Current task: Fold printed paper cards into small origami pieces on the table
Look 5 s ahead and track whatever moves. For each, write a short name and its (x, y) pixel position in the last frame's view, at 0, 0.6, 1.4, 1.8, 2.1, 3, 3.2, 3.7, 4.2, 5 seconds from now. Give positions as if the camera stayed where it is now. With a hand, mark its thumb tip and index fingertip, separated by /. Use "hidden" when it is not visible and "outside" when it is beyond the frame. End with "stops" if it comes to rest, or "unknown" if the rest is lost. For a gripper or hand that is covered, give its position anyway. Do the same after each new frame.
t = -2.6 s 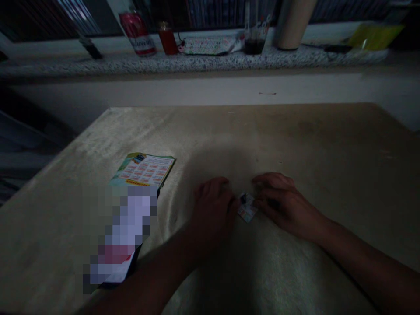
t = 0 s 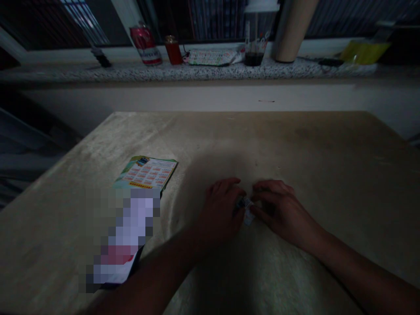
small folded printed paper card: (247, 209) (249, 201) (255, 210) (255, 206) (256, 206) (260, 202) (260, 203) (258, 203) (258, 199) (248, 200)
left hand: (241, 208)/(246, 197) (246, 206)/(245, 196) (251, 207)/(249, 211) (255, 210)/(255, 210) (253, 213)/(252, 220) (253, 209)/(249, 207) (249, 208)/(248, 209) (248, 203)/(246, 209) stops
right hand: (255, 206)/(250, 202) (255, 204)/(258, 205) (256, 212)/(257, 221) (260, 204)/(260, 219) (253, 215)/(255, 221) (259, 203)/(257, 212) (259, 202)/(257, 212) (255, 205)/(253, 214) stops

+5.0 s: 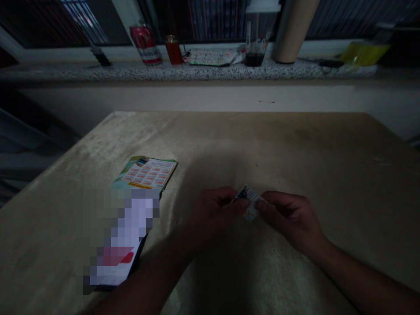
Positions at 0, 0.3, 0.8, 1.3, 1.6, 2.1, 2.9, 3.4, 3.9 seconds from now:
small folded printed paper card: (249, 201) (252, 200) (251, 196) (251, 194) (257, 197) (255, 203) (254, 193) (256, 197) (252, 205)
left hand: (250, 204)/(248, 210) (238, 197)/(242, 198) (244, 204)/(246, 197) (241, 201)/(246, 195) (245, 204)/(247, 199) (248, 211)/(250, 195) (241, 203)/(244, 198) (245, 201)/(240, 210) (247, 201)/(250, 204)
right hand: (256, 206)/(255, 214) (263, 201)/(265, 187) (259, 208)/(256, 200) (262, 207)/(256, 201) (255, 212)/(258, 193) (261, 211)/(257, 199) (266, 205)/(265, 204) (265, 198)/(269, 211) (258, 207)/(265, 213)

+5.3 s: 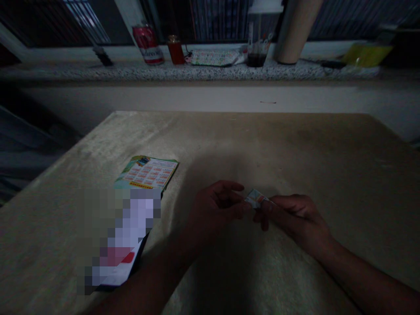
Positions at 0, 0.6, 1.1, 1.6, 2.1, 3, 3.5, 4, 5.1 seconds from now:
small folded printed paper card: (255, 199) (258, 197) (258, 204) (253, 205) (255, 204) (265, 220) (263, 223) (255, 202) (259, 220)
left hand: (251, 208)/(242, 192) (249, 207)/(251, 196) (254, 219)/(249, 190) (260, 221)/(262, 211) (255, 218)/(253, 194) (274, 240)/(275, 218) (271, 234)/(267, 226) (252, 208)/(249, 192) (254, 234)/(262, 233)
right hand: (265, 204)/(258, 220) (263, 203)/(259, 217) (253, 212)/(253, 211) (255, 217)/(255, 222) (258, 210)/(260, 216) (261, 223)/(257, 217) (253, 226)/(257, 211) (258, 225)/(258, 221) (267, 236)/(257, 233)

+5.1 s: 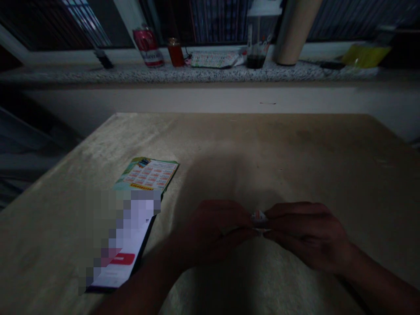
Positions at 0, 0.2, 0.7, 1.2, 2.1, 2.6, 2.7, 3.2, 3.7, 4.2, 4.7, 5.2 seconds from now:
small folded printed paper card: (259, 220) (258, 215) (260, 213) (258, 212) (259, 209) (258, 202) (258, 201) (260, 208) (264, 226) (261, 225) (266, 232) (265, 230)
left hand: (255, 235)/(262, 234) (257, 231)/(265, 229) (258, 217)/(260, 219) (253, 209)/(242, 206) (252, 209)/(256, 206) (251, 200)/(258, 202) (251, 199)/(256, 201) (262, 214)/(269, 220) (265, 216)/(259, 242) (264, 220)/(255, 250) (267, 218)/(263, 256) (267, 226)/(262, 258)
right hand: (267, 237)/(257, 234) (266, 232)/(256, 226) (252, 229)/(253, 224) (257, 225)/(262, 241) (267, 209)/(256, 200) (271, 207)/(262, 201) (265, 209)/(262, 202) (266, 214)/(264, 222) (265, 221)/(273, 244) (264, 233)/(276, 255) (269, 233)/(279, 256) (269, 228)/(285, 261)

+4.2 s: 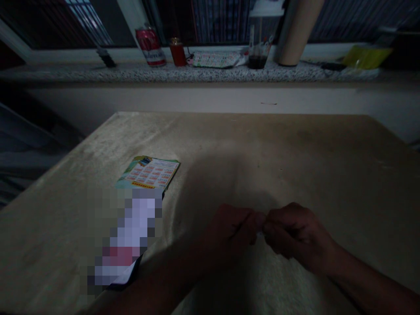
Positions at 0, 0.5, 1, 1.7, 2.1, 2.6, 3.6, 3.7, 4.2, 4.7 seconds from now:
small folded printed paper card: (261, 223) (266, 230) (265, 228) (265, 231) (261, 218) (260, 222) (258, 211) (257, 211) (257, 208) (252, 207)
left hand: (264, 218)/(255, 248) (268, 217)/(263, 253) (267, 225)/(262, 256) (267, 218)/(263, 249) (251, 207)/(251, 237) (253, 206)/(250, 220) (255, 212)/(258, 218) (255, 210)/(257, 217) (254, 203)/(255, 211) (249, 197)/(243, 190)
right hand: (264, 231)/(276, 254) (269, 231)/(279, 254) (269, 226)/(285, 259) (266, 228)/(276, 254) (261, 223)/(257, 220) (271, 225)/(267, 224) (255, 219)/(258, 221) (254, 219)/(258, 222) (258, 216)/(256, 210) (264, 219)/(255, 210)

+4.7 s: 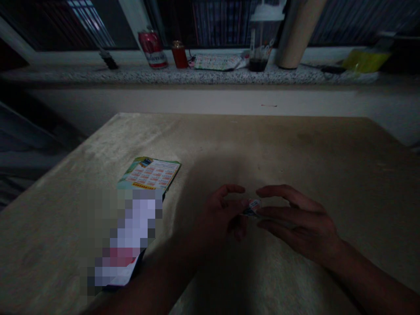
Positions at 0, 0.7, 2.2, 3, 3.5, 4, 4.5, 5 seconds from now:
small folded printed paper card: (253, 209) (257, 217) (248, 200) (252, 207) (255, 221) (261, 228) (253, 220) (252, 217)
left hand: (249, 198)/(244, 192) (253, 213)/(253, 222) (234, 199)/(239, 202) (247, 211)/(246, 208) (256, 224)/(255, 225) (254, 230)/(256, 237) (259, 221)/(261, 229) (262, 227)/(260, 218)
right hand: (264, 221)/(256, 212) (262, 218)/(260, 220) (263, 197)/(260, 198) (261, 213)/(253, 208) (266, 226)/(256, 222) (270, 232)/(258, 237) (260, 223)/(263, 238) (264, 209)/(269, 234)

